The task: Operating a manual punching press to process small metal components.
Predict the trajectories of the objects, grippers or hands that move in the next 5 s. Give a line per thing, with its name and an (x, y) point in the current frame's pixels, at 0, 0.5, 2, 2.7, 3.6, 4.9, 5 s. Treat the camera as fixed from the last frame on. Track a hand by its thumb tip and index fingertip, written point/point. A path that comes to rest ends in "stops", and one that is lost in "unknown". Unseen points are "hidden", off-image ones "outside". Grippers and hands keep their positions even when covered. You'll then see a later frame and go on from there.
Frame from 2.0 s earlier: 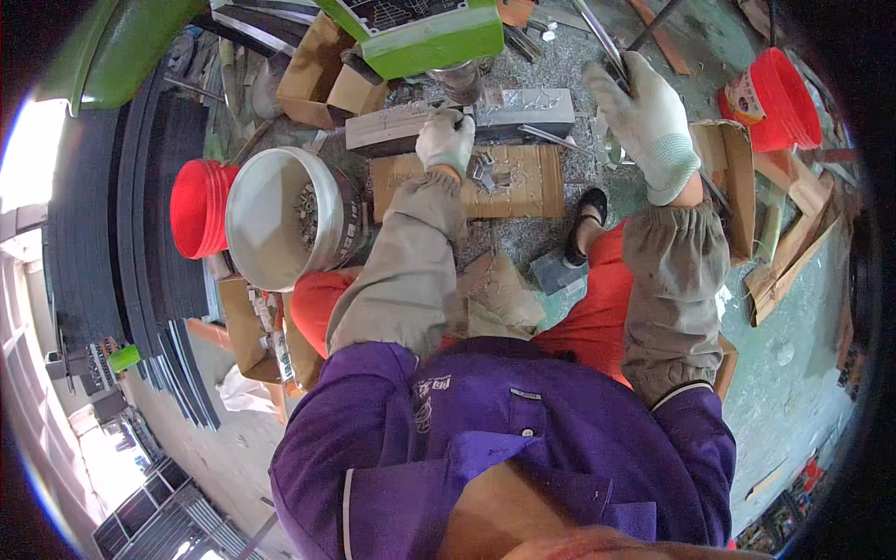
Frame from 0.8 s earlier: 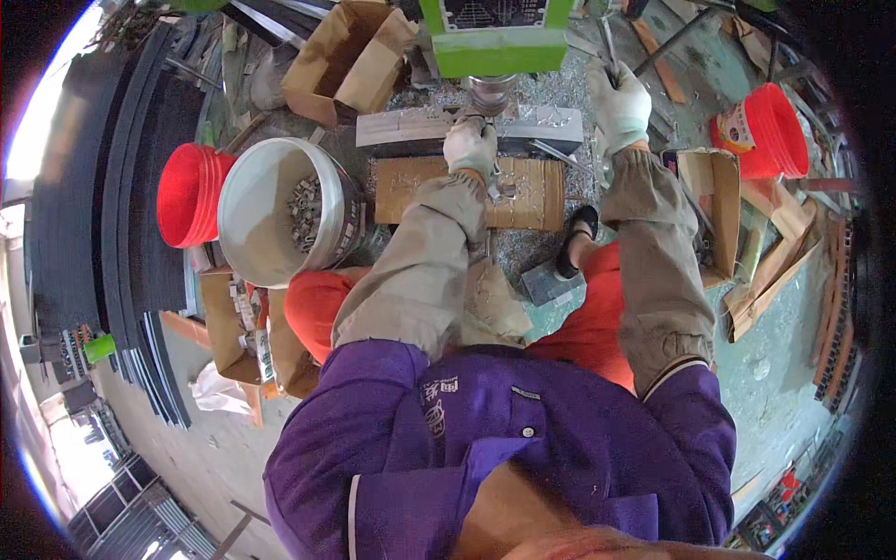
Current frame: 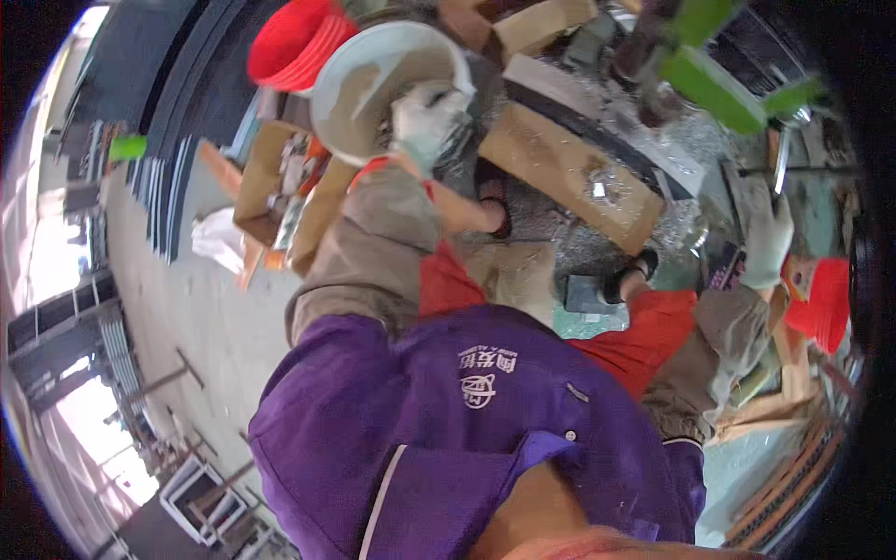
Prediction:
chrome press lever: (781, 162) (789, 177) (769, 193) (767, 180) (771, 181) (771, 164) (774, 166)
small metal piece: (459, 123) (312, 164) hidden hidden hidden hidden hidden
left hand: (464, 95)/(459, 89) (312, 172)/(309, 167) (617, 135)/(609, 124) (620, 139)/(611, 126) (631, 134)/(616, 129) stops

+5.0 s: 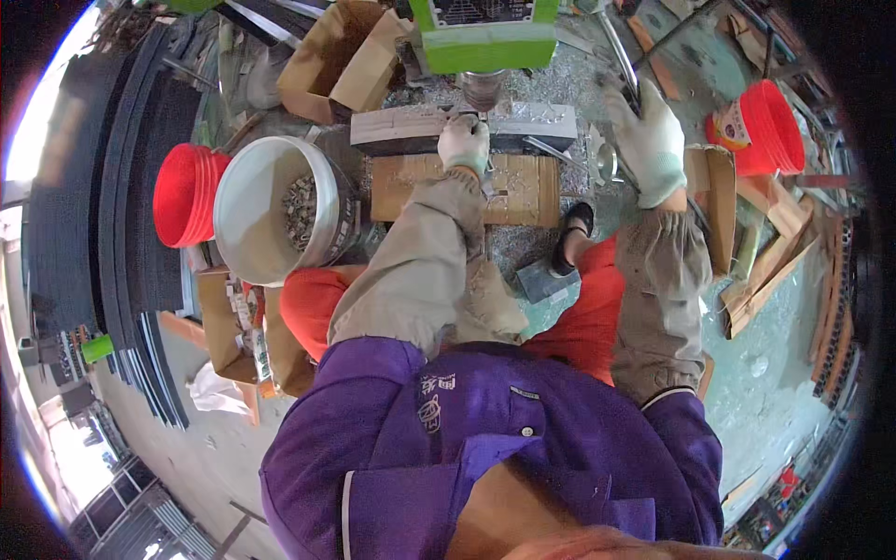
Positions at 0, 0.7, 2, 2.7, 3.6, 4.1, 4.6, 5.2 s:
chrome press lever: (622, 57) (635, 49) (654, 95) (646, 91) (630, 84) (622, 73) stops
small metal piece: (479, 119) (294, 212) hidden hidden hidden hidden hidden hidden
left hand: (487, 123)/(479, 124) (294, 215)/(294, 211) (271, 293)/(273, 294) (502, 197)/(497, 184) (466, 131)/(456, 129) (454, 134)/(445, 128) (470, 125)/(459, 125) (480, 126)/(469, 125)
right hand: (608, 87)/(625, 91) (632, 86)/(627, 81) (637, 114)/(652, 103) (615, 94)/(628, 95) (612, 91)/(629, 93) (601, 88)/(623, 93) (607, 96)/(621, 97) (610, 96)/(625, 93)

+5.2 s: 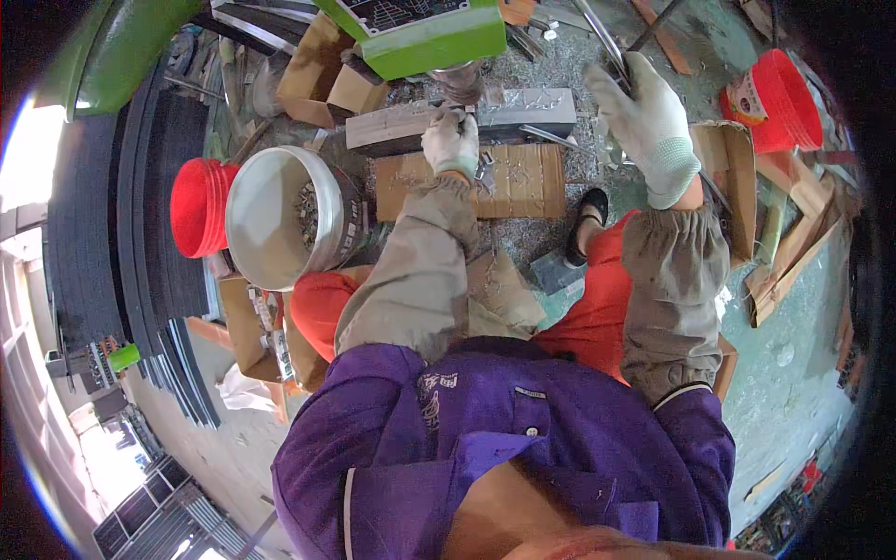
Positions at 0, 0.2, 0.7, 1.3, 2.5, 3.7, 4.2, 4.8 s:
chrome press lever: (603, 38) (603, 39) (606, 36) (599, 31) (618, 22) hidden hidden hidden
small metal piece: (465, 112) (466, 111) (471, 111) (473, 112) (420, 138) hidden hidden hidden
left hand: (472, 117)/(462, 117) (472, 118)/(462, 118) (478, 117)/(468, 114) (478, 118)/(471, 117) (418, 139)/(416, 142) (307, 239)/(304, 231) (484, 156)/(469, 151) (463, 163)/(467, 156)
right hand: (591, 71)/(612, 66) (589, 70)/(614, 72) (592, 68)/(614, 67) (585, 59)/(604, 66) (611, 62)/(620, 59) (588, 58)/(608, 56) (591, 66)/(615, 65) (590, 67)/(614, 67)

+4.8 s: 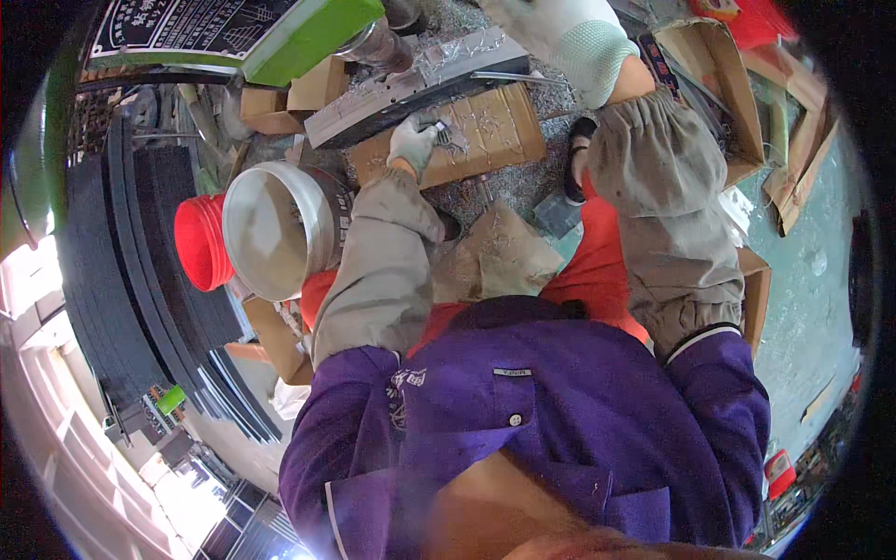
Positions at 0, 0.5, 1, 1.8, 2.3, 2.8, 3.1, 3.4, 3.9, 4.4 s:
small metal piece: (440, 127) (446, 127) (451, 122) (456, 125) (522, 310) (476, 193) (448, 132) (404, 89) (414, 79) (424, 75)
left hand: (433, 127)/(435, 120) (449, 131)/(443, 121) (460, 123)/(450, 122) (464, 134)/(461, 128) (509, 303)/(529, 292) (500, 319)/(522, 302) (457, 155)/(457, 139) (407, 93)/(401, 88) (420, 81)/(414, 87) (428, 78)/(424, 80)

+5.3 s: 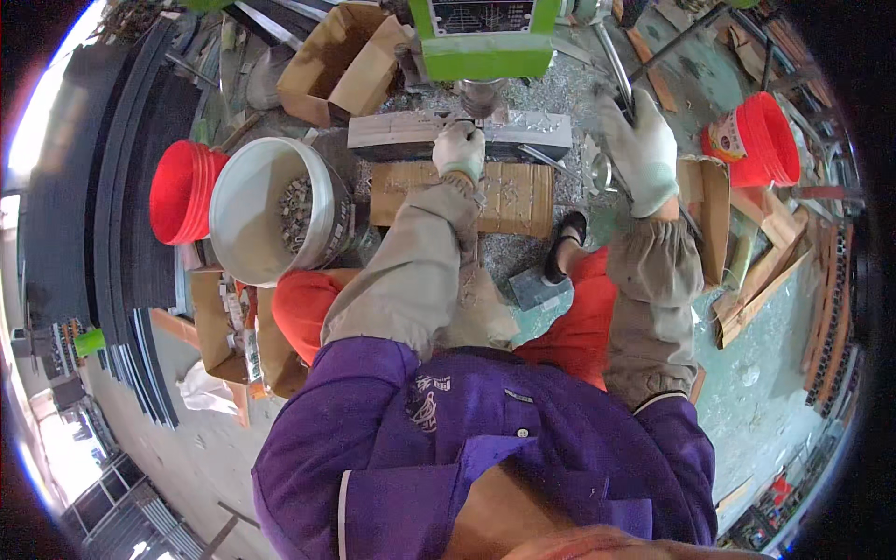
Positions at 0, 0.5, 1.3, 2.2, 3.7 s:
chrome press lever: (616, 66) (637, 70) (631, 82) hidden hidden
small metal piece: (476, 125) (384, 150) hidden hidden hidden
left hand: (480, 132)/(472, 132) (381, 157)/(380, 159) (234, 304)/(228, 299) (479, 170)/(469, 169) (489, 177)/(477, 174)
right hand: (604, 100)/(620, 108) (619, 104)/(626, 102) (636, 98)/(623, 89) (612, 103)/(633, 106) (601, 101)/(620, 101)

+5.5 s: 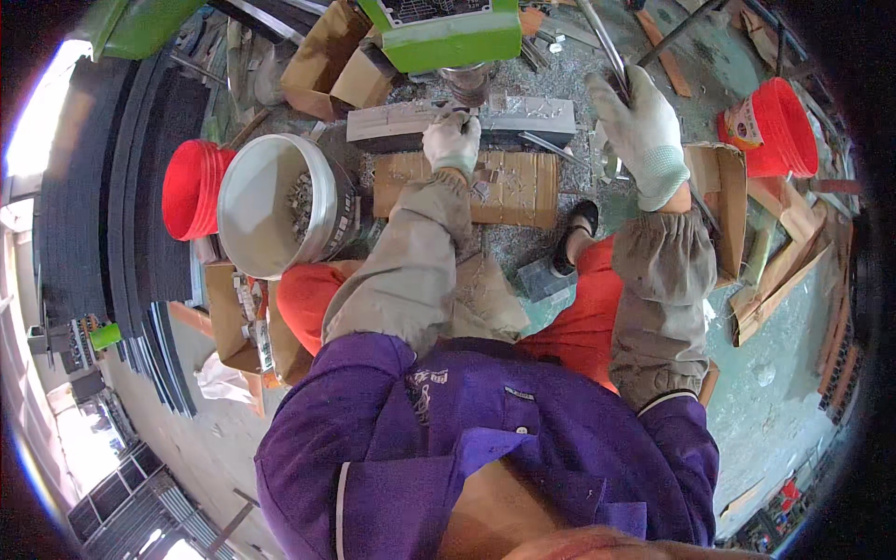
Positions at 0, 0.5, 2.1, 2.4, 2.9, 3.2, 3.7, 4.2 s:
chrome press lever: (606, 46) (604, 43) (636, 37) (649, 49) (618, 64) (617, 88) (620, 81) (610, 52)
small metal piece: (470, 115) (474, 114) (248, 298) hidden hidden hidden hidden hidden
small metal piece: hidden hidden hidden hidden hidden hidden (463, 160) (463, 116)
left hand: (478, 120)/(466, 119) (475, 121)/(471, 120) (249, 302)/(249, 296) (249, 305)/(248, 302) (465, 174)/(463, 163) (477, 164)/(474, 158) (468, 162)/(462, 153) (464, 121)/(448, 119)
right hand: (596, 79)/(618, 85) (588, 72)/(608, 77) (626, 64)/(630, 60) (624, 69)/(635, 61) (605, 79)/(622, 75) (596, 83)/(622, 88) (598, 81)/(626, 86) (601, 81)/(618, 79)

